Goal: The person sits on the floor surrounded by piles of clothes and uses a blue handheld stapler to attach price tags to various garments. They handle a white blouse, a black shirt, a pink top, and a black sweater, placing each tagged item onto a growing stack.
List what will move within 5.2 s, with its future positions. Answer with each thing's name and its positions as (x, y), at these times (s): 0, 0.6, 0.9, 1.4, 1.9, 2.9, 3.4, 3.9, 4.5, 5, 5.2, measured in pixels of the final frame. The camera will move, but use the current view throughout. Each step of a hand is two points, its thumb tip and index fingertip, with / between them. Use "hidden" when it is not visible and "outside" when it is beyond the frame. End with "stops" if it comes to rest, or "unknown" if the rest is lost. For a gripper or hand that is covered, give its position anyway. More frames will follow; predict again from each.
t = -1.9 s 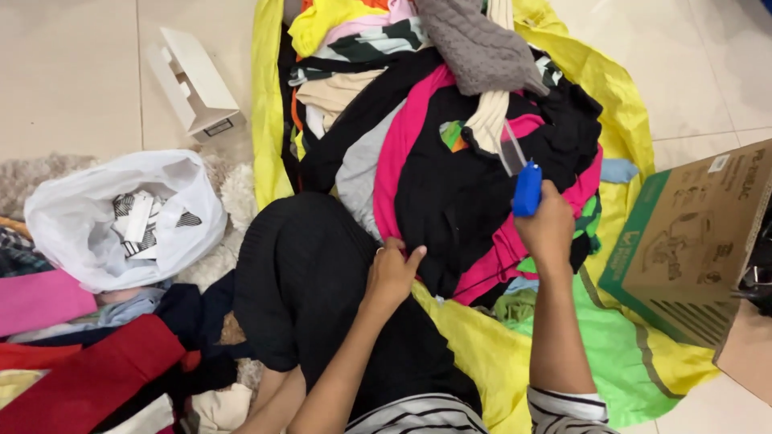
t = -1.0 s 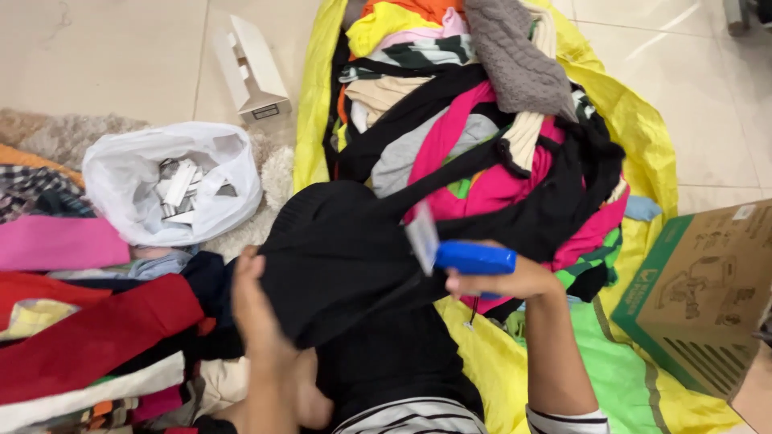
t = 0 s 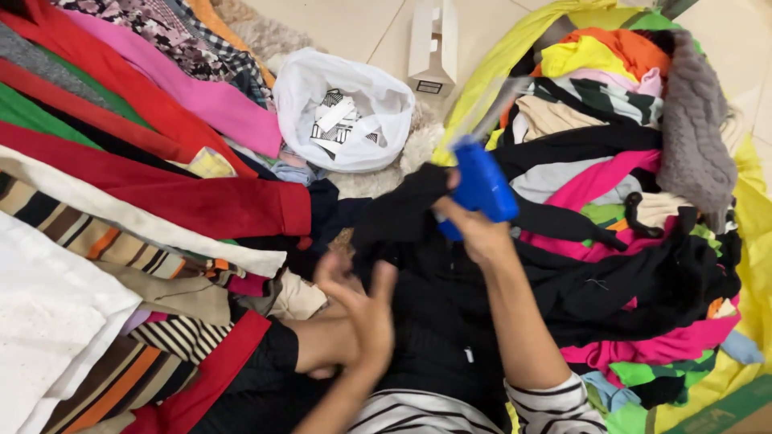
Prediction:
blue tagging gun: (480, 183) (652, 180) (496, 183) (488, 234) (462, 178) (455, 168) (453, 167) (453, 166) (451, 164) (453, 171) (444, 192)
black button-up cardigan: (482, 259) (489, 278) (459, 288) (454, 294) (495, 247) stops
striped price tag: hidden hidden hidden hidden hidden hidden hidden hidden hidden (330, 121) (350, 163)
left hand: (384, 271)/(336, 255) (384, 344)/(396, 330) (367, 311)/(349, 292) (394, 249)/(393, 235) (323, 137)/(329, 130) (336, 117)/(329, 108) (337, 120)/(327, 113) (346, 111)/(345, 113) (351, 111)/(344, 106) (330, 123)/(328, 106) (340, 151)/(350, 147)
right hand: (440, 208)/(452, 181) (583, 194)/(620, 175) (471, 206)/(495, 178) (463, 258)/(480, 246) (450, 167)/(445, 176) (439, 158)/(437, 166) (436, 160)/(435, 167) (434, 158)/(433, 165) (433, 156)/(433, 164) (435, 162)/(434, 171) (418, 189)/(422, 198)

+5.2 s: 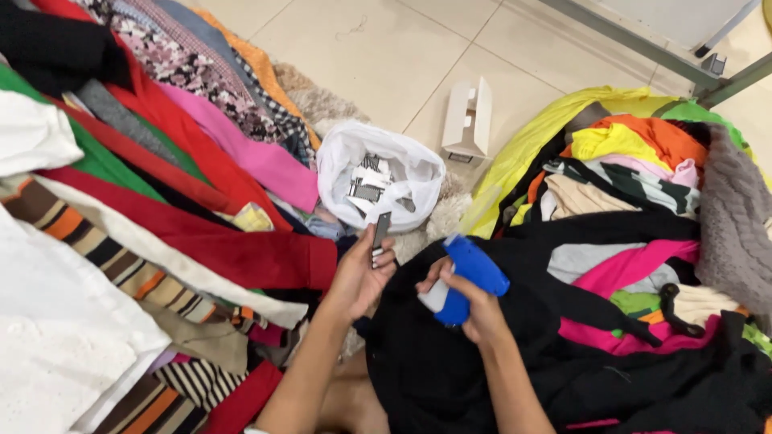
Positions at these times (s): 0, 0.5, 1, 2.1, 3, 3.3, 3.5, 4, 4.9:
blue tagging gun: (467, 275) (443, 328) (474, 357) (452, 321) (427, 317) (425, 317) stops
black button-up cardigan: (519, 325) (519, 325) (519, 325) (519, 331) (507, 325) (504, 327) stops
striped price tag: (380, 237) (389, 292) (433, 343) (419, 314) (391, 313) (390, 312) (388, 311) stops
left hand: (372, 226)/(382, 222) (374, 269)/(402, 272) (424, 327)/(435, 327) (374, 266)/(371, 255) (381, 284)/(375, 278) (379, 285)/(373, 281) (377, 286)/(372, 281) (375, 292)/(373, 280) (376, 297)/(378, 279)
right hand: (442, 270)/(445, 277) (395, 332)/(406, 331) (441, 364)/(442, 351) (414, 323)/(420, 317) (391, 328)/(399, 326) (390, 325)/(398, 326) (388, 326)/(398, 327) (388, 324)/(397, 328) (386, 317)/(398, 304)

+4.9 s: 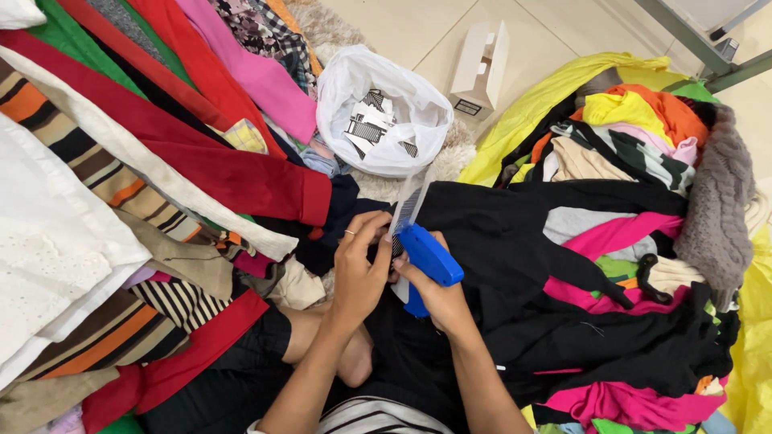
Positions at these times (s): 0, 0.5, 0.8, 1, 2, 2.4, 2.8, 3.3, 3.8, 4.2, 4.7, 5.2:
blue tagging gun: (428, 259) (433, 265) (436, 264) (437, 265) (430, 259) (438, 261) (437, 268) (452, 283) (460, 274) (466, 276) (494, 247) (449, 199)
black button-up cardigan: (498, 287) (499, 288) (502, 289) (503, 288) (502, 286) (502, 286) (502, 286) (503, 285) (507, 286) (508, 286) (470, 299) (465, 295)
striped price tag: (396, 247) (391, 259) (392, 263) (392, 265) (397, 267) (394, 263) (391, 260) (386, 240) (404, 251) (406, 255) (400, 243) (404, 237)
left hand: (389, 235)/(393, 217) (390, 233)/(393, 221) (394, 238)/(392, 220) (398, 239)/(392, 219) (396, 240)/(397, 216) (401, 241)/(399, 215) (394, 234)/(383, 211) (377, 221)/(366, 201) (378, 224)/(364, 199) (382, 226)/(365, 200) (381, 225)/(360, 200) (376, 233)/(371, 199)
right hand: (395, 257)/(407, 246) (399, 264)/(402, 262) (408, 260)/(410, 263) (411, 259)/(410, 265) (400, 254)/(406, 273) (403, 258)/(411, 268) (406, 267)/(408, 275) (412, 283)/(416, 274) (413, 266)/(430, 266) (420, 269)/(436, 269) (457, 240)/(465, 230) (427, 223)/(432, 201)

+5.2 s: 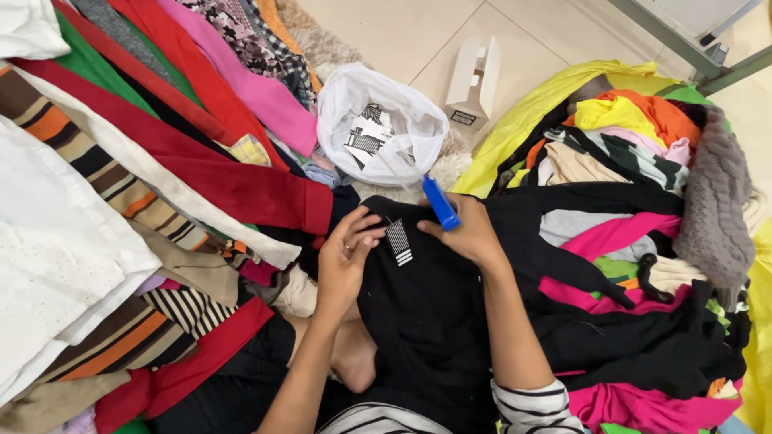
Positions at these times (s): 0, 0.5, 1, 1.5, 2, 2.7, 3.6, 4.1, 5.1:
blue tagging gun: (440, 204) (444, 195) (455, 186) (404, 168) (151, 72) outside outside (95, 190) (118, 184)
black button-up cardigan: (458, 295) (450, 296) (427, 291) (252, 332) outside outside outside outside outside
striped price tag: (398, 241) (371, 235) (371, 235) (239, 269) outside outside outside hidden hidden
left hand: (371, 239)/(365, 206) (381, 295)/(353, 298) (329, 301)/(323, 286) outside outside unknown
right hand: (420, 227)/(425, 206) (432, 217)/(451, 196) (447, 201)/(455, 190) (373, 182)/(377, 150) (91, 98)/(101, 54) outside outside (50, 228)/(75, 217) (74, 213)/(97, 202)

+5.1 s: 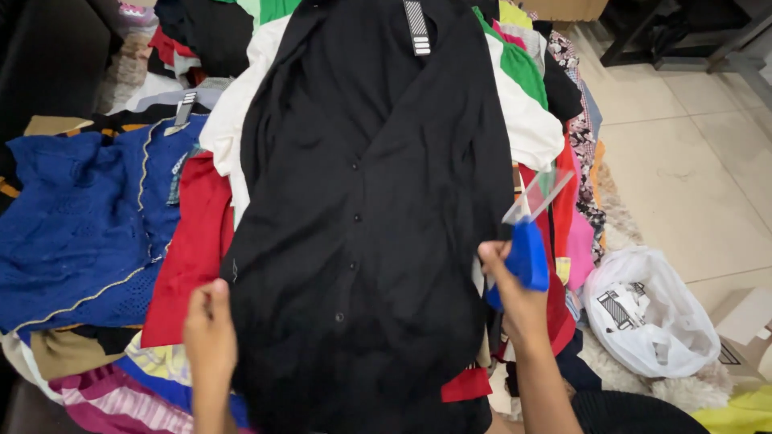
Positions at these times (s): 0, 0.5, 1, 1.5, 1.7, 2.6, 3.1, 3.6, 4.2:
blue tagging gun: (523, 258) (518, 325) (475, 335) (488, 333) (476, 344) (519, 350) (505, 341) (524, 352) (521, 354)
black button-up cardigan: (362, 217) (360, 217) (351, 226) (348, 225) (350, 237) (354, 222) (368, 221) (380, 196) (374, 193)
left hand: (220, 288)/(223, 292) (235, 324)/(206, 326) (389, 345)/(381, 346) (390, 352)/(382, 328) (401, 357)/(395, 346) (385, 368)/(399, 367) (378, 144)/(345, 135) (360, 64)/(348, 29) (278, 67)/(264, 58)
right hand: (486, 255)/(500, 257) (479, 332)/(493, 323) (436, 340)/(453, 336) (446, 333)/(461, 329) (442, 343)/(449, 321) (481, 337)/(496, 337) (476, 335)/(485, 328) (491, 345)/(502, 342) (490, 347)/(500, 343)

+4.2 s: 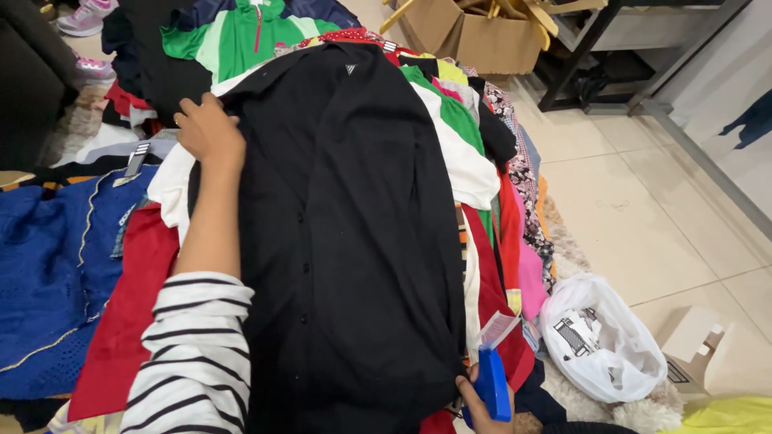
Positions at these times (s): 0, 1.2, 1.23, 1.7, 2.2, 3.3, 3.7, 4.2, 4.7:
blue tagging gun: (491, 386) (528, 390) (536, 393) outside outside outside outside outside outside
black button-up cardigan: (332, 235) (593, 365) stops
left hand: (230, 118)/(215, 110) (393, 299)/(388, 282) (409, 306)/(407, 289) outside outside outside outside (559, 399)/(543, 370) outside
right hand: (461, 382)/(471, 377) (500, 385)/(512, 388) (508, 388)/(521, 393) outside outside outside outside outside outside

